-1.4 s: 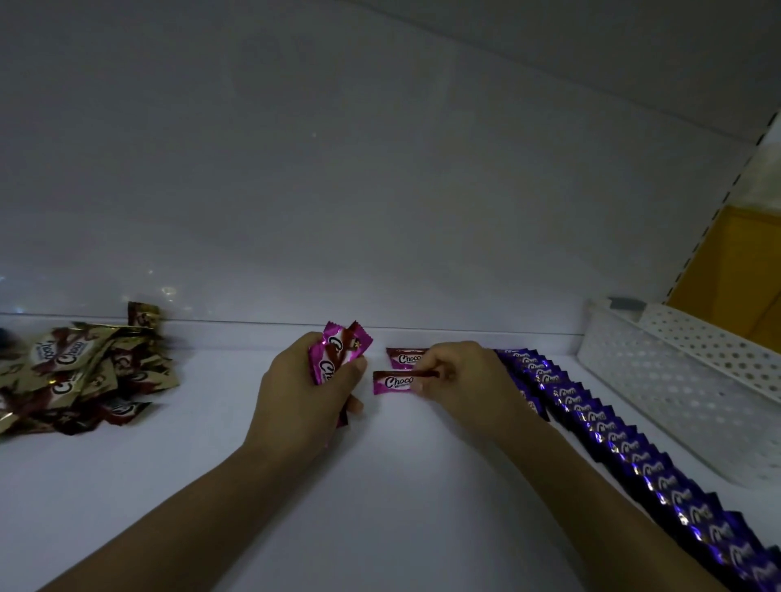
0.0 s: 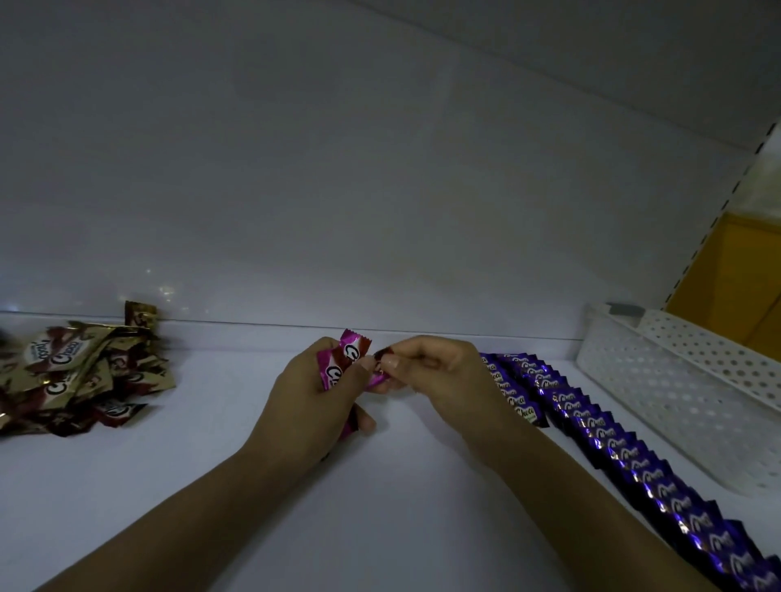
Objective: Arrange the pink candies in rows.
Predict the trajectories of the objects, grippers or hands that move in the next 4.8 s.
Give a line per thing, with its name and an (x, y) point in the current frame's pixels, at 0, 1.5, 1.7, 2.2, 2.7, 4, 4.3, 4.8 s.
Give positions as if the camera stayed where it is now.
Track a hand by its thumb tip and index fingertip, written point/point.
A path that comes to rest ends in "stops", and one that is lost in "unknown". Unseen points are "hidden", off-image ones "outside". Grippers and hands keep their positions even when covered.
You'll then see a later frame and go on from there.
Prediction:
bunch of pink Choco candies: (342, 364) (347, 374) (335, 371) (331, 378) (343, 368) (360, 398) (351, 387) (357, 396)
pink Choco candy: (378, 370) (417, 377) hidden hidden hidden hidden hidden (415, 376)
pink Choco candy: hidden (383, 373) (376, 369) (382, 366) (426, 375) hidden hidden (418, 386)
pink Choco candy: hidden hidden hidden hidden hidden (396, 389) (387, 364) (428, 404)
left hand: (369, 352)/(368, 366) (379, 362)/(389, 371) (361, 358)/(371, 359) (356, 364)/(362, 377) (365, 354)/(374, 370) (413, 424)/(397, 358) (386, 381)/(377, 388) (360, 384)/(363, 323)
right hand: (387, 359)/(376, 359) (428, 358)/(420, 349) (407, 358)/(391, 353) (378, 380)/(378, 365) (443, 363)/(430, 357) (392, 361)/(401, 361) (386, 362)/(386, 365) (429, 391)/(422, 386)

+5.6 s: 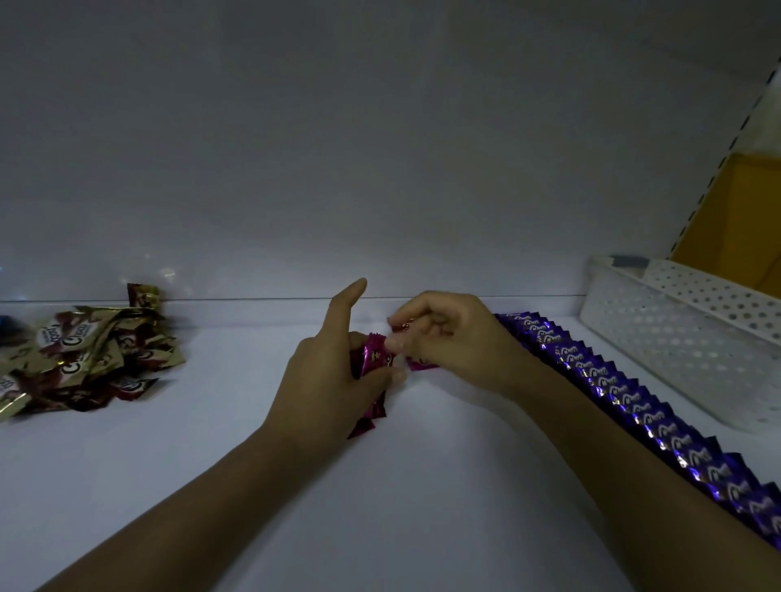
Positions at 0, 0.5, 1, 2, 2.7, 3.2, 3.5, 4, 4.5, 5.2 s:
bunch of pink Choco candies: (372, 369) (363, 359) (351, 343) (356, 349) (361, 344) hidden hidden hidden hidden hidden
pink Choco candy: hidden (391, 327) (417, 331) (440, 364) stops
pink Choco candy: hidden hidden (369, 325) (379, 333) (391, 322) (450, 372) (453, 379) (443, 372) stops
pink Choco candy: hidden hidden hidden hidden hidden (361, 391) (363, 397) (357, 389) (363, 320) (459, 379)
left hand: (403, 367)/(364, 271) (393, 347)/(400, 357) (367, 322)/(377, 337) (377, 333)/(382, 325) (380, 324)/(387, 338) (343, 352)/(353, 282) (343, 346)/(364, 304) (340, 345)/(371, 317) (338, 312)/(358, 306) (368, 324)/(380, 300)
right hand: (385, 343)/(391, 330) (411, 312)/(410, 317) (424, 319)/(431, 310) (436, 357)/(442, 354) (393, 325)/(389, 328) (447, 367)/(438, 357) (438, 372)/(432, 365) (407, 347)/(430, 343) (378, 315)/(368, 323) (450, 366)/(450, 363)

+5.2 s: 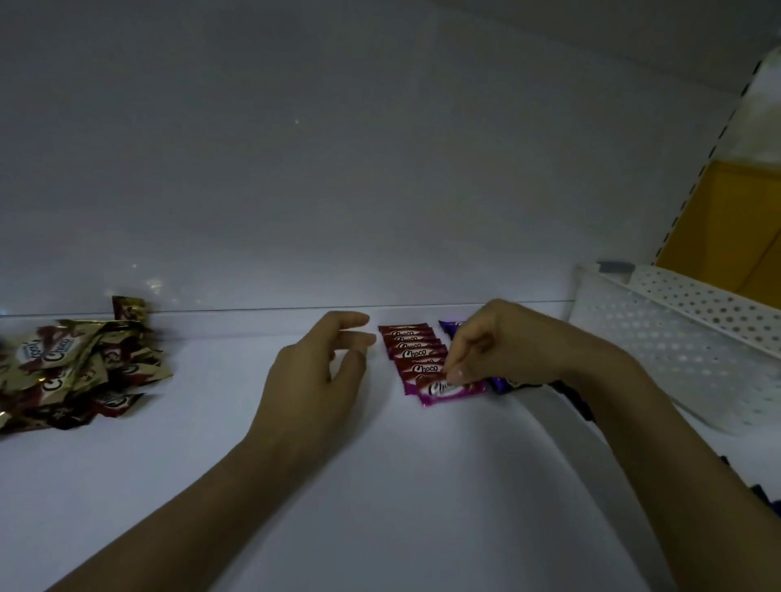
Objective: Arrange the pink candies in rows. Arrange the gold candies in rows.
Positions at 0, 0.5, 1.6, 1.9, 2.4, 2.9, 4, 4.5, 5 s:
bunch of gold Choco candies: hidden hidden hidden hidden hidden (131, 360) (68, 321) (202, 368) (242, 327)
gold Choco candy: hidden hidden hidden hidden hidden hidden (120, 304) (287, 322) (297, 364)
left hand: (359, 335)/(370, 311) (393, 370)/(396, 376) (402, 385)/(415, 352) (398, 391)/(423, 365) (401, 386)/(410, 341) (184, 364)/(137, 306) (83, 297)/(106, 294) (203, 341)/(225, 347) (240, 302)/(257, 305)
right hand: (441, 376)/(441, 372) (426, 390)/(429, 378) (429, 384)/(421, 356) (435, 379)/(427, 356) (432, 339)/(430, 325) (268, 394)/(250, 362) (173, 312)/(175, 300) (294, 299)/(302, 304) (303, 322)/(315, 338)

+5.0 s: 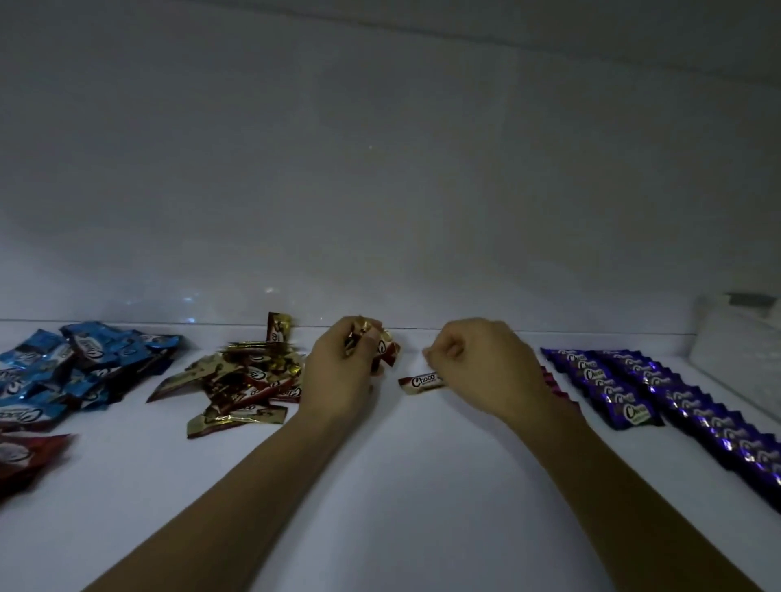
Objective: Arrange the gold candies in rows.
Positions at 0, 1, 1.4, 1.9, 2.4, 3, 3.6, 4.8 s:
bunch of gold Choco candies: (370, 344) (371, 340) (366, 349) (369, 355) (371, 357) (368, 356) (369, 357) (383, 355)
gold Choco candy: (422, 382) (430, 361) (433, 352) stops
gold Choco candy: hidden hidden (419, 321) (438, 387) (447, 361) (432, 359) (432, 359) hidden
gold Choco candy: hidden hidden (387, 343) (391, 346) (393, 349) (389, 349) (390, 349) (448, 363)
left hand: (369, 323)/(382, 326) (387, 331)/(392, 326) (367, 317)/(385, 324) (369, 321)/(386, 325) (373, 323)/(389, 329) (368, 321)/(386, 327) (370, 324)/(386, 328) (397, 342)/(408, 341)
right hand: (422, 343)/(432, 358) (404, 322)/(396, 326) (437, 320)/(436, 315) (448, 377)/(453, 376) (474, 341)/(461, 342) (451, 358)/(430, 356) (455, 361)/(426, 351) (465, 341)/(441, 344)

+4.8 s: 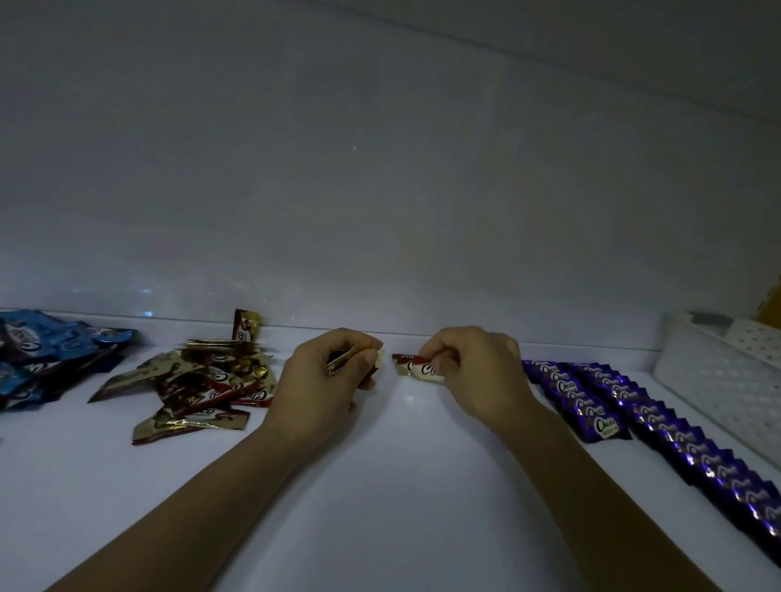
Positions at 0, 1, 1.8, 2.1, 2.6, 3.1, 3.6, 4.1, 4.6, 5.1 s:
bunch of gold Choco candies: (355, 360) (350, 360) (352, 359) (353, 358) (337, 356) (357, 370) (357, 366) (358, 366) (356, 366) (365, 372)
gold Choco candy: hidden hidden hidden hidden hidden (376, 336) (437, 381) (413, 385) stops
left hand: (370, 347)/(382, 346) (365, 345)/(378, 344) (364, 344)/(377, 343) (365, 342)/(377, 342) (369, 345)/(368, 352) (376, 347)/(367, 365) (370, 342)/(368, 360) (368, 342)/(369, 356) (366, 341)/(369, 356) (380, 341)/(377, 344)
right hand: (440, 348)/(416, 350) (427, 360)/(415, 352) (422, 364)/(410, 347) (420, 361)/(411, 347) (368, 360)/(360, 350) (387, 342)/(383, 345) (431, 373)/(427, 367) (419, 358)/(406, 360) (417, 365)/(409, 355) (389, 329)/(381, 337)

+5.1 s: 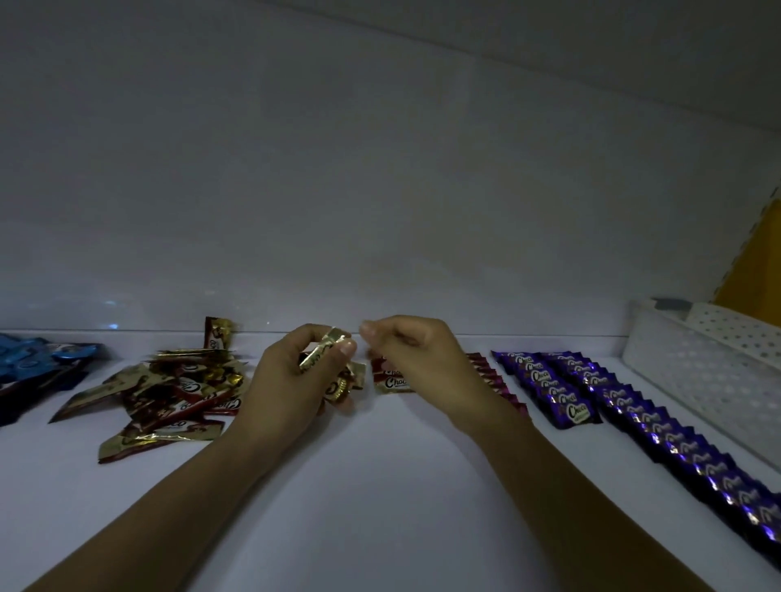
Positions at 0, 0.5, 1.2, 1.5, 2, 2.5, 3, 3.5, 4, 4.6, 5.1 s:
bunch of gold Choco candies: (338, 372) (345, 385) (343, 371) (317, 362) (319, 362) (319, 364) (336, 368) (352, 394) (361, 396) (334, 389) (328, 424)
gold Choco candy: (323, 349) (355, 344) (386, 373) (401, 397) (392, 388) (397, 392) (394, 393) (406, 389) stops
gold Choco candy: hidden hidden hidden hidden hidden hidden (341, 352) (368, 368) (387, 368) (406, 401) (408, 403)
gold Choco candy: hidden hidden hidden hidden hidden hidden hidden hidden hidden (343, 366) (367, 362)
left hand: (352, 341)/(350, 344) (353, 353)/(339, 382) (360, 359)/(370, 331) (320, 352)/(318, 323) (320, 347)/(324, 326) (319, 350)/(321, 324) (338, 345)/(345, 344) (337, 321)/(378, 342) (358, 368)/(381, 367) (343, 359)/(334, 334) (356, 343)/(347, 295)
right hand: (360, 328)/(353, 337) (382, 327)/(373, 332) (392, 379)/(384, 361) (404, 383)/(396, 382) (396, 366)/(388, 366) (397, 368)/(390, 366) (389, 374)/(400, 371) (389, 359)/(385, 355) (395, 362)/(395, 350) (408, 387)/(405, 381) (376, 369)/(385, 367)

